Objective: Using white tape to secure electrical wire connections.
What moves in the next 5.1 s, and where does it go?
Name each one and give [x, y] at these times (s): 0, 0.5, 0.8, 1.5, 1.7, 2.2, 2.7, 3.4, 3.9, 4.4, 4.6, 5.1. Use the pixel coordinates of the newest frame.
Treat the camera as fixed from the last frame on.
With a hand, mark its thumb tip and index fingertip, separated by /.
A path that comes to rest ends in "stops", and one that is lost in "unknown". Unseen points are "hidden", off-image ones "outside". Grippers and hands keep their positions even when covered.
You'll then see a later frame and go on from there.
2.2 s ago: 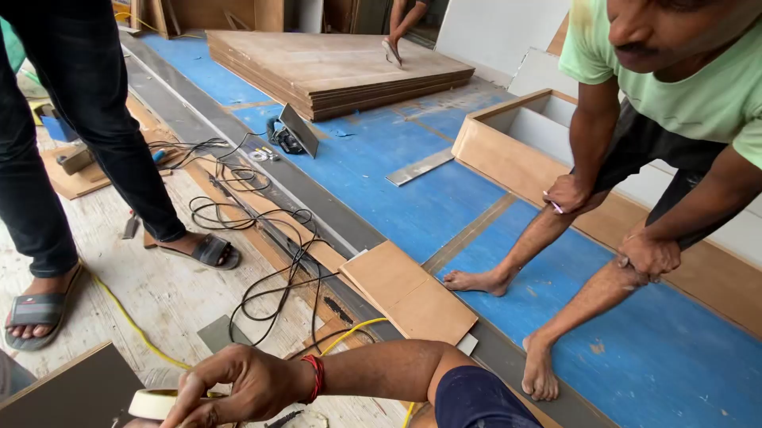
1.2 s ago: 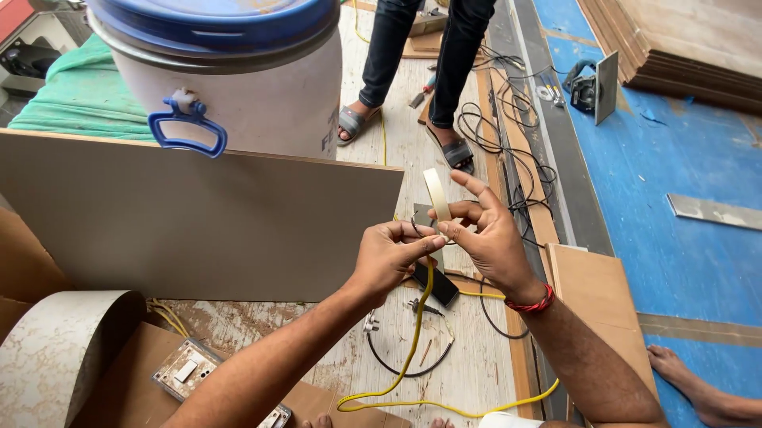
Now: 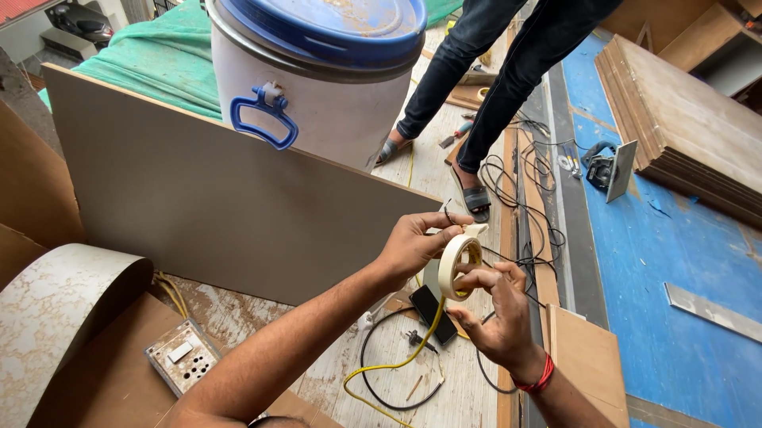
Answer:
white masking tape roll: [460, 266] [476, 249] [473, 251] [473, 244] [488, 247] [474, 250] [477, 239] [469, 277] [461, 268] [473, 250] [480, 247] [497, 250]
yellow electrical cable: [436, 319] [443, 311] [442, 303] [450, 315] [459, 325] [466, 328] [466, 328] [441, 322] [446, 307] [444, 319] [446, 320] [457, 323]
left hand: [459, 229]/[471, 223] [464, 238]/[469, 233] [461, 233]/[465, 235] [465, 251]/[471, 258] [474, 263]/[473, 271] [482, 275]/[474, 277] [484, 283]/[476, 286] [462, 235]/[461, 238] [463, 242]/[462, 243] [462, 250]/[462, 258] [461, 255]/[461, 267] [477, 276]/[474, 278]
right hand: [449, 306]/[467, 279] [474, 256]/[483, 222] [473, 257]/[474, 226] [486, 265]/[476, 263] [490, 272]/[487, 271] [498, 272]/[495, 232] [494, 248]/[498, 222] [466, 310]/[478, 272] [474, 264]/[466, 247] [472, 268]/[468, 270] [478, 267]/[474, 252] [486, 276]/[484, 270]

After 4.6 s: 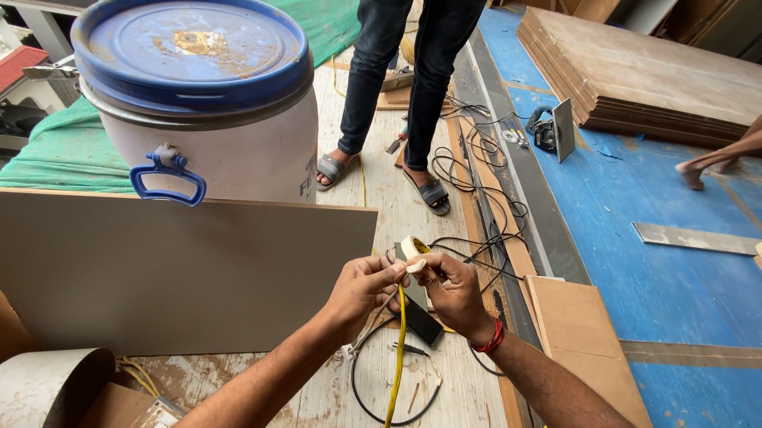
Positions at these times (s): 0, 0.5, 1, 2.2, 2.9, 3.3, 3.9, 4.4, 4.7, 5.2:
white masking tape roll: [416, 250] [429, 249] [413, 259] [432, 241] [395, 250] [406, 282] [396, 272] [407, 269] [417, 263] [403, 274]
yellow electrical cable: [402, 329] [409, 331] [417, 336] [408, 330] [399, 326] [395, 327] [392, 338] [393, 346] [393, 353] [402, 356]
left hand: [399, 263]/[404, 274] [414, 280]/[416, 282] [427, 291]/[421, 287] [420, 275]/[413, 275] [403, 267]/[399, 263] [395, 276]/[394, 270] [390, 283]/[395, 289] [390, 290]/[396, 298] [400, 298]/[404, 307] [412, 293]/[413, 298]
right hand: [418, 270]/[411, 256] [427, 276]/[421, 272] [435, 272]/[427, 251] [449, 275]/[443, 249] [420, 273]/[410, 251] [416, 273]/[404, 264] [412, 280]/[402, 276] [416, 285]/[410, 284] [420, 292]/[418, 288] [430, 284]/[405, 260]

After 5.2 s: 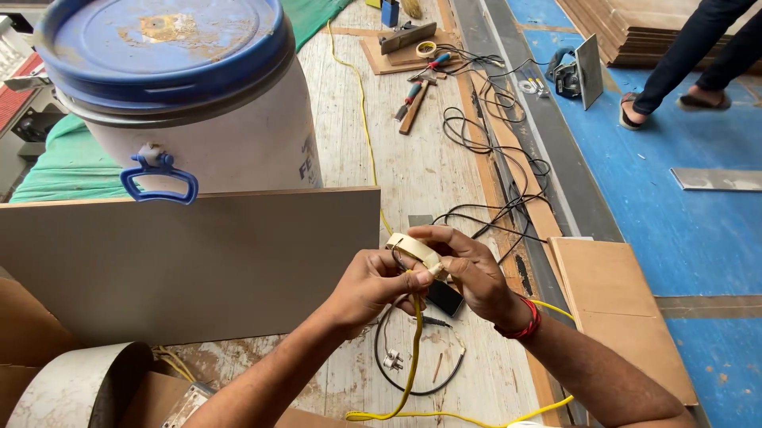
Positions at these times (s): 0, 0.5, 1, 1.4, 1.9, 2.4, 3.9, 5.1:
white masking tape roll: [413, 252] [410, 246] [433, 248] [425, 253] [409, 244] [433, 229] [438, 238] [405, 241]
left hand: [423, 271]/[426, 276] [427, 269]/[427, 272] [417, 260]/[416, 262] [409, 253]/[409, 257] [410, 262]/[411, 277] [422, 270]/[424, 277] [422, 267]/[417, 273] [418, 267]/[427, 270]
right hand: [442, 260]/[414, 237] [440, 244]/[430, 222] [458, 266]/[442, 249] [430, 261]/[424, 233] [433, 264]/[416, 259] [437, 273]/[429, 269] [431, 263]/[430, 258] [445, 262]/[429, 267]

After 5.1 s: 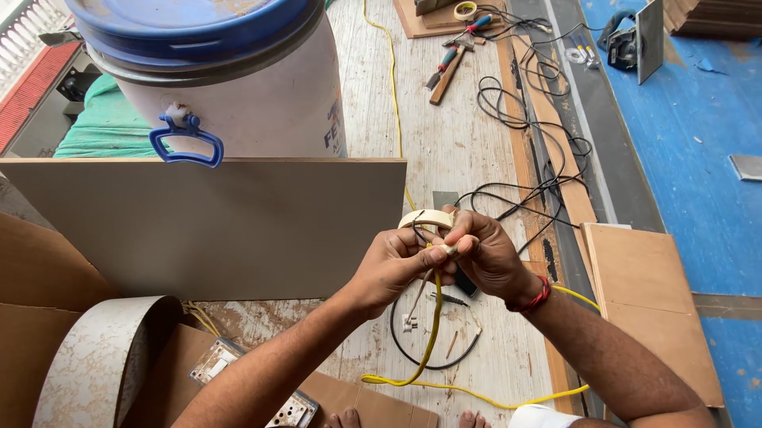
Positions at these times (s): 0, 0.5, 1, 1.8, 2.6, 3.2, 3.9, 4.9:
white masking tape roll: [426, 222] [446, 225] [445, 214] [500, 244] [467, 279] [468, 286] [491, 259] [494, 238]
yellow electrical cable: [437, 309] [430, 305] [422, 302] [453, 310] [443, 309] [434, 308] [457, 308] [453, 315]
left hand: [439, 250]/[449, 253] [430, 239]/[437, 237] [415, 236]/[425, 231] [453, 264]/[461, 261] [439, 284]/[442, 282] [430, 284]/[431, 280] [450, 278]/[452, 274] [458, 269]/[461, 272]
right hand: [469, 247]/[451, 251] [461, 226]/[443, 236] [441, 238]/[441, 237] [468, 286]/[488, 288] [480, 283]/[477, 303] [484, 287]/[497, 328] [491, 283]/[501, 300] [486, 267]/[477, 258]

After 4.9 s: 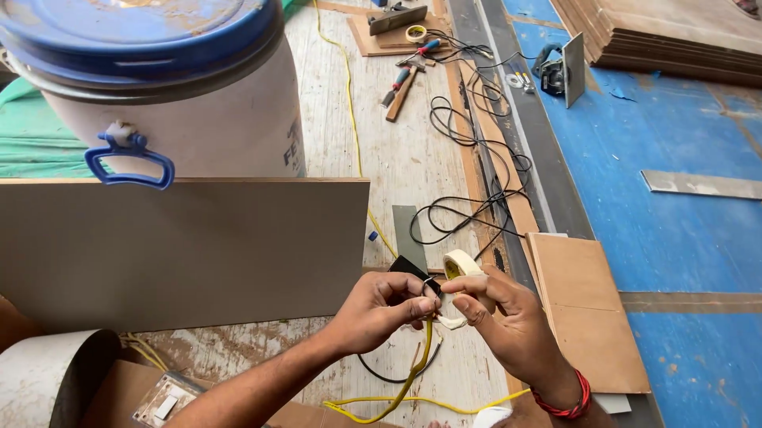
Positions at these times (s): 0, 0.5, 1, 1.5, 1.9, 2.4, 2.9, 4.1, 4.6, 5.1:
white masking tape roll: [464, 271] [464, 267] [467, 268] [467, 272] [464, 293] [464, 290] [457, 322] [461, 277] [447, 299] [453, 285]
yellow electrical cable: [425, 353] [431, 356] [419, 360] [414, 368] [421, 373] [414, 368] [414, 374] [422, 359] [426, 356] [424, 353]
left hand: [429, 303]/[431, 305] [439, 313]/[437, 319] [433, 314]/[424, 321] [435, 322]/[432, 316] [441, 325]/[432, 321] [441, 318]/[434, 315] [438, 326]/[431, 324] [439, 312]/[427, 313] [440, 304]/[440, 284] [438, 296]/[437, 283]
right hand: [459, 302]/[448, 292] [452, 308]/[449, 302] [450, 308]/[448, 295] [452, 308]/[448, 293] [450, 309]/[451, 310] [456, 305]/[452, 304] [452, 301]/[450, 311] [452, 308]/[449, 303] [452, 294]/[437, 296] [456, 291]/[441, 287]

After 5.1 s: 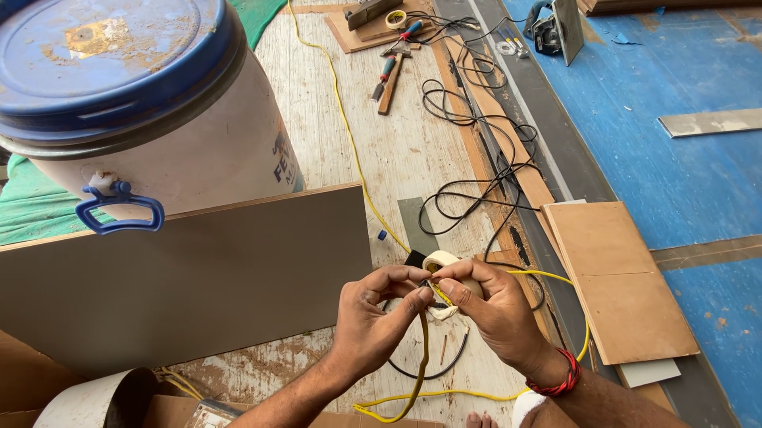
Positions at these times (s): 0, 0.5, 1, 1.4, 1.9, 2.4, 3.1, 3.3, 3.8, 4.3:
white masking tape roll: [446, 277] [460, 254] [444, 282] [443, 287] [441, 288] [442, 292] [443, 284] [440, 276] [438, 274] [434, 285]
left hand: [428, 294]/[427, 279] [428, 292]/[430, 283] [418, 283]/[420, 279] [421, 281]/[424, 279] [423, 282]/[426, 277] [434, 292]/[434, 279] [423, 282]/[424, 284] stops
right hand: [449, 284]/[436, 281] [447, 284]/[445, 281] [447, 284]/[432, 283] [439, 288]/[428, 290] [443, 282]/[434, 286] [446, 287]/[435, 288] [434, 294]/[426, 299] [435, 295]/[428, 298] [435, 289]/[430, 295] [435, 287]/[434, 295]

